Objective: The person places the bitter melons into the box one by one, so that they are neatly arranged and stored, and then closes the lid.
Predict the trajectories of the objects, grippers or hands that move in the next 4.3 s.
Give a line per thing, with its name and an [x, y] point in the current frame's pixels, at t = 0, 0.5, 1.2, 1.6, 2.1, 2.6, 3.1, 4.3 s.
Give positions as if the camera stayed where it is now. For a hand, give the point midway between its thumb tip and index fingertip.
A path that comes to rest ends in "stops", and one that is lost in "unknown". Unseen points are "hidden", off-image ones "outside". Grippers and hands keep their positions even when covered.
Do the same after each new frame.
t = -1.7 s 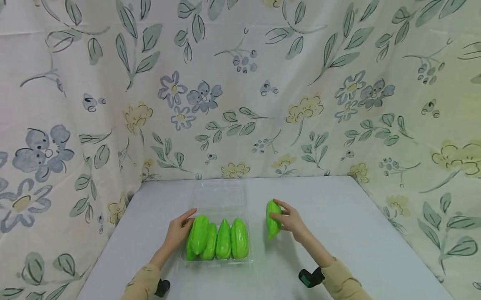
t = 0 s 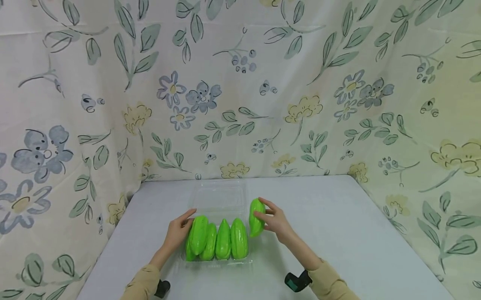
green bitter melon: [256, 217] [248, 220] [236, 222] [231, 223] [231, 226] [231, 229] [231, 232] [230, 235]
right hand: [256, 207] [248, 209] [236, 209] [231, 210] [231, 213] [230, 217] [230, 221] [225, 225]

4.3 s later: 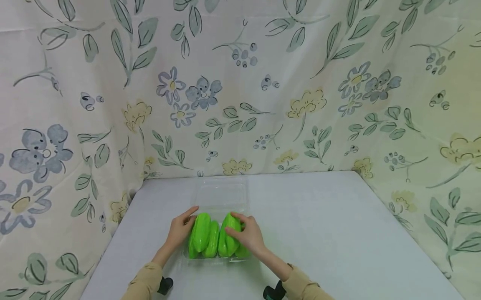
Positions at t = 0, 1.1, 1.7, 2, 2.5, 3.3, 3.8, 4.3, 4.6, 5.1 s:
clear plastic clamshell box: [220, 227] [220, 227] [220, 227] [220, 227] [220, 227] [220, 227] [222, 221] [236, 220] [239, 223] [239, 227]
left hand: [195, 213] [195, 212] [195, 212] [194, 211] [190, 207] [186, 203] [192, 201] [203, 203] [203, 207] [200, 212]
right hand: [227, 223] [224, 222] [226, 223] [228, 223] [238, 213] [250, 202] [251, 199] [270, 197] [272, 204] [270, 210]

